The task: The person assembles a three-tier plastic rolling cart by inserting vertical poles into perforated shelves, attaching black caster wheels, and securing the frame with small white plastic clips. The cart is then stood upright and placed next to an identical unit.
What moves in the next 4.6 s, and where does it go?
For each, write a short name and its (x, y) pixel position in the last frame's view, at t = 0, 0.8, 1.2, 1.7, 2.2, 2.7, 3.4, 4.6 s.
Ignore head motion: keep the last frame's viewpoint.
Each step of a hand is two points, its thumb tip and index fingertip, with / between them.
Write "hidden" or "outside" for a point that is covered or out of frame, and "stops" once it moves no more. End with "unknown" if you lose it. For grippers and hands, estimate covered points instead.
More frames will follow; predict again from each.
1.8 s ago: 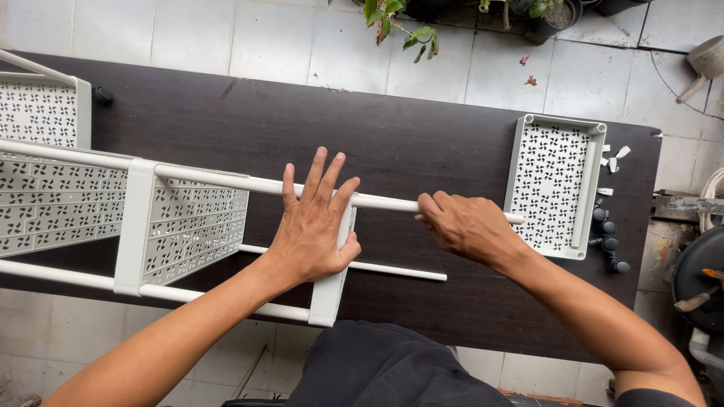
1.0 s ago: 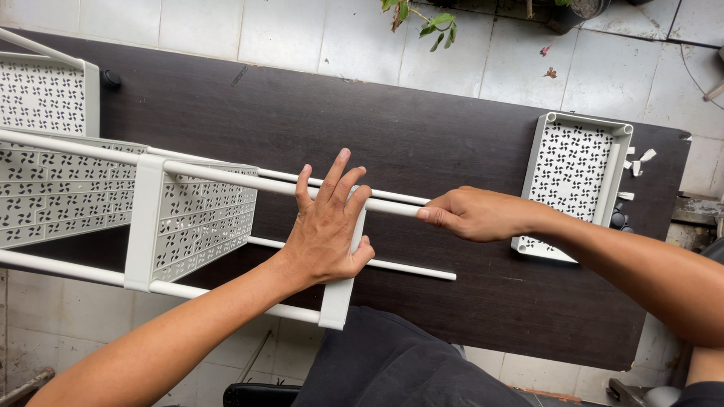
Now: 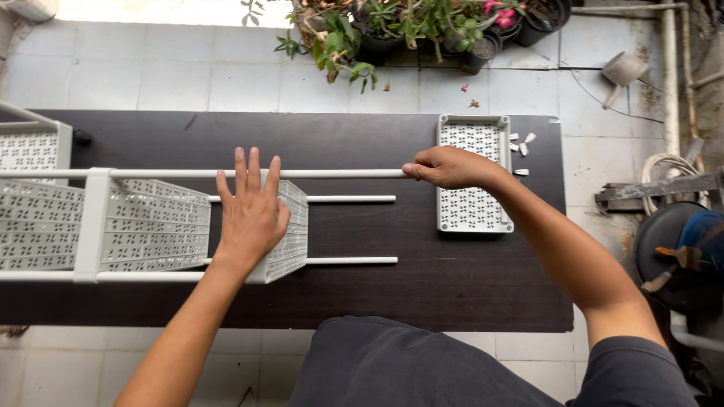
white shelf cart frame: (141, 226) (207, 217) stops
white plastic pole: (353, 174) (343, 162) stops
white plastic pole: (492, 159) (492, 159) (492, 159) (476, 181) (494, 190) (566, 232) (596, 280) (602, 306)
left hand: (280, 201)/(274, 157) (461, 239)/(474, 220) (471, 211)/(493, 192) (478, 205)/(485, 201) (498, 209)/(510, 201) (556, 239)/(578, 228) (578, 280)/(586, 265) (669, 396)/outside
right hand: (404, 171)/(420, 182) (492, 231)/(494, 231) (483, 225)/(494, 210) (481, 223)/(493, 214) (517, 222)/(527, 216) (577, 253)/(597, 246) (640, 316)/(663, 309) (568, 279)/(582, 262)

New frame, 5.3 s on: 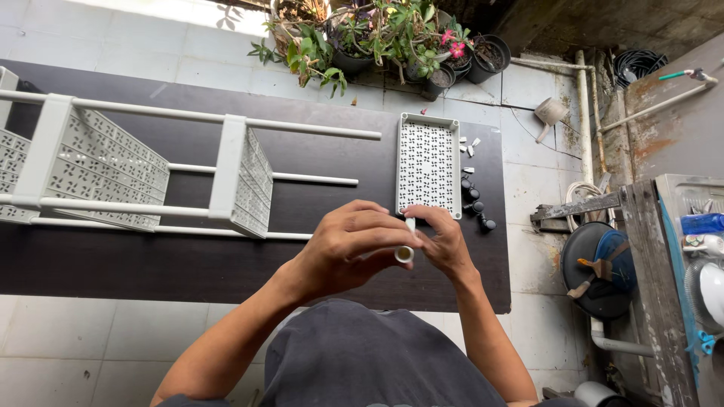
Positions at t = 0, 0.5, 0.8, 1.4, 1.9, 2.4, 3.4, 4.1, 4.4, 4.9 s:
white shelf cart frame: (90, 167) (90, 167) (111, 173) stops
white plastic pole: (408, 235) (302, 203) (264, 200) (249, 165) (254, 164) (260, 174) (271, 174) stops
white perforated shelf tray: (429, 166) (429, 166) (429, 166) (429, 166) (429, 166) (429, 166) (429, 166) (429, 166) (429, 166) (394, 133)
left hand: (410, 265)/(416, 244) (269, 243)/(274, 178) (245, 240)/(265, 180) (246, 228)/(246, 199) (246, 228)/(246, 203) (247, 228)/(246, 203) (337, 237)/(344, 205) (372, 235)/(373, 205) (365, 222)/(365, 189) (373, 211)/(363, 179)
right hand: (406, 230)/(407, 213) (358, 232)/(361, 223) (330, 233)/(335, 226) (325, 222)/(347, 219) (325, 225)/(347, 235) (327, 224)/(361, 236) (377, 236)/(389, 230) (411, 230)/(419, 226) (410, 228)/(423, 208) (408, 214)/(425, 194)

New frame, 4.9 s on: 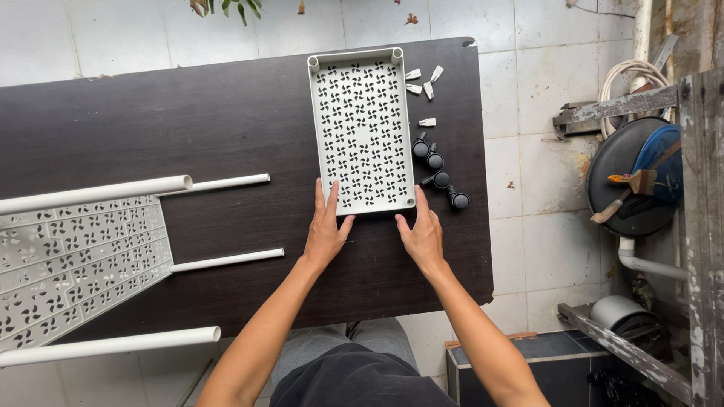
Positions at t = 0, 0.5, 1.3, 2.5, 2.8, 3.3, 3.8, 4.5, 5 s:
white shelf cart frame: (51, 277) (51, 277) (51, 277) (51, 277) outside outside outside (0, 247) outside
white plastic pole: (111, 346) (111, 346) (111, 346) (236, 369) (236, 362) (220, 359) (205, 369) (222, 352) (216, 356)
white perforated shelf tray: (362, 133) (367, 200) (363, 377) (334, 331) (317, 317) (293, 307) (286, 310) (284, 314) (282, 317)
left hand: (353, 218)/(335, 180) (364, 263)/(358, 245) (414, 368)/(389, 308) (328, 358)/(327, 338) (340, 347)/(337, 332) (330, 340)/(322, 326) (325, 348)/(316, 329) (335, 329)/(311, 320) (330, 333)/(307, 326)
right hand: (397, 218)/(418, 187) (422, 244)/(443, 210) (407, 288)/(468, 239) (370, 284)/(410, 211) (363, 285)/(403, 206) (356, 286)/(394, 212) (349, 285)/(390, 213) (337, 277)/(378, 209) (339, 286)/(376, 209)

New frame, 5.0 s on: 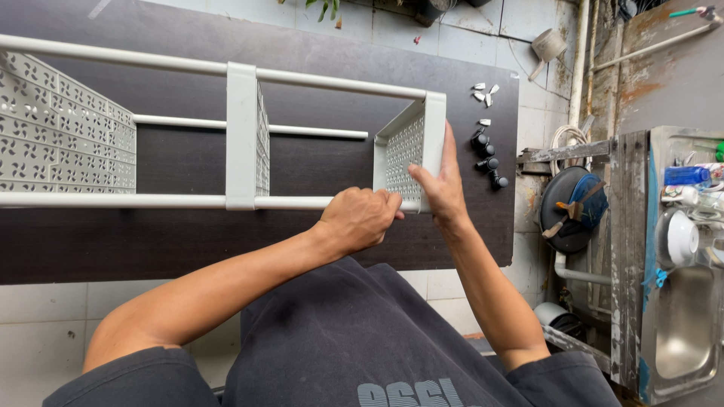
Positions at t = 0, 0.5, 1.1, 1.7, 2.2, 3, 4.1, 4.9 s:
white shelf cart frame: (62, 130) (50, 141) (54, 142) (55, 143) (54, 138) (20, 148) (41, 212) (71, 188)
white plastic pole: (342, 85) (340, 95) (338, 96) (336, 98) (334, 99) (335, 74) stops
white perforated shelf tray: (411, 156) (406, 170) (406, 166) (403, 166) (401, 168) (400, 158) (413, 174) (418, 149)
left hand: (402, 213)/(378, 212) (391, 119)/(390, 91) (388, 114)/(383, 110) (388, 117)/(382, 111) (382, 120)/(382, 114) (297, 210)/(275, 167) (266, 221)/(273, 202) (275, 161)/(260, 136)
right hand: (413, 174)/(442, 118) (410, 165)/(437, 115) (412, 166)/(443, 106) (414, 149)/(415, 97) (413, 150)/(417, 97) (387, 219)/(422, 146) (410, 204)/(438, 153) (407, 185)/(445, 143)

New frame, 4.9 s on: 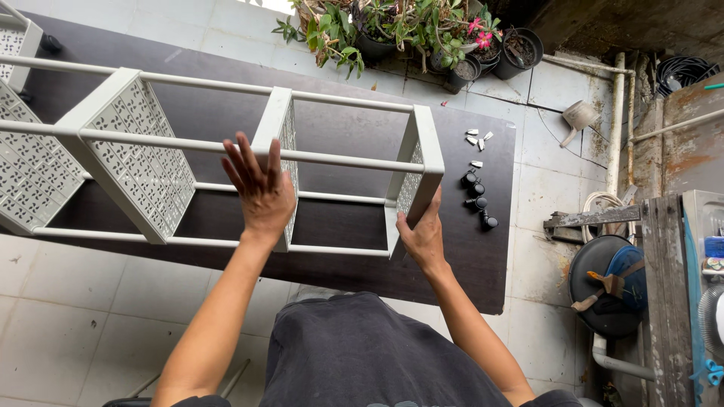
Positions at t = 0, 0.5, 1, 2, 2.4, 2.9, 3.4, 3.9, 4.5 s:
white shelf cart frame: (130, 158) (141, 140) (149, 156) (166, 181) (155, 187) (154, 187) (156, 190) (149, 194) (115, 177)
white perforated shelf tray: (415, 183) (408, 175) (403, 182) (399, 203) (388, 205) (386, 204) (387, 205) (393, 215) (404, 234)
left hand: (288, 172)/(272, 143) (289, 187)/(291, 166) (292, 187)/(303, 162) (299, 212)/(299, 188) (329, 268)/(323, 250) (354, 274)/(343, 268) (356, 275)/(346, 271) (355, 282)/(346, 274) (371, 242)/(361, 227)
right hand: (402, 215)/(439, 181) (399, 205)/(427, 173) (400, 197)/(424, 165) (391, 217)/(423, 188) (375, 275)/(412, 225) (379, 274)/(408, 229) (381, 277)/(410, 231) (387, 287)/(418, 235) (403, 254)/(434, 213)

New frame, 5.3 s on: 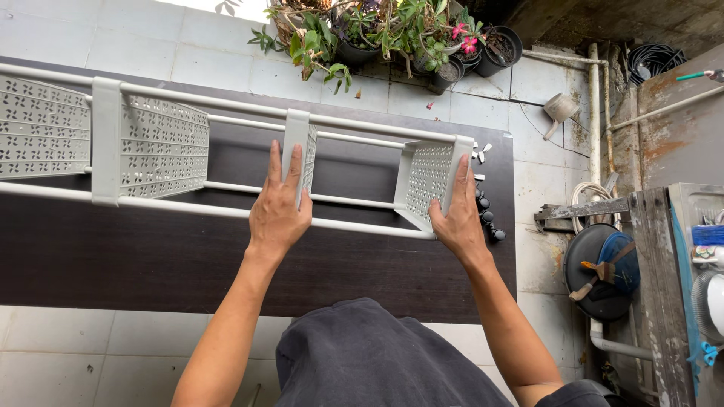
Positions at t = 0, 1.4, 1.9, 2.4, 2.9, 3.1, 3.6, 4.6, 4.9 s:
white shelf cart frame: (153, 145) (155, 204) (162, 200) (170, 202) (167, 202) (167, 200) (164, 185) (156, 187) (154, 185)
white perforated shelf tray: (433, 187) (431, 232) (431, 239) (432, 236) (429, 238) (427, 237) (417, 219) (414, 219) (410, 215)
left hand: (305, 192)/(296, 143) (380, 190)/(373, 166) (387, 192)/(369, 179) (391, 193)/(369, 193) (389, 191)/(368, 190) (386, 188)/(375, 173) (392, 282)/(383, 257) (361, 272)/(363, 238) (311, 274)/(334, 232)
right hand: (435, 202)/(470, 154) (451, 194)/(468, 165) (480, 163)/(448, 148) (477, 161)/(445, 150) (475, 163)/(453, 146) (481, 163)/(463, 145) (426, 220)/(453, 184) (430, 226)/(451, 191) (430, 223)/(444, 189)

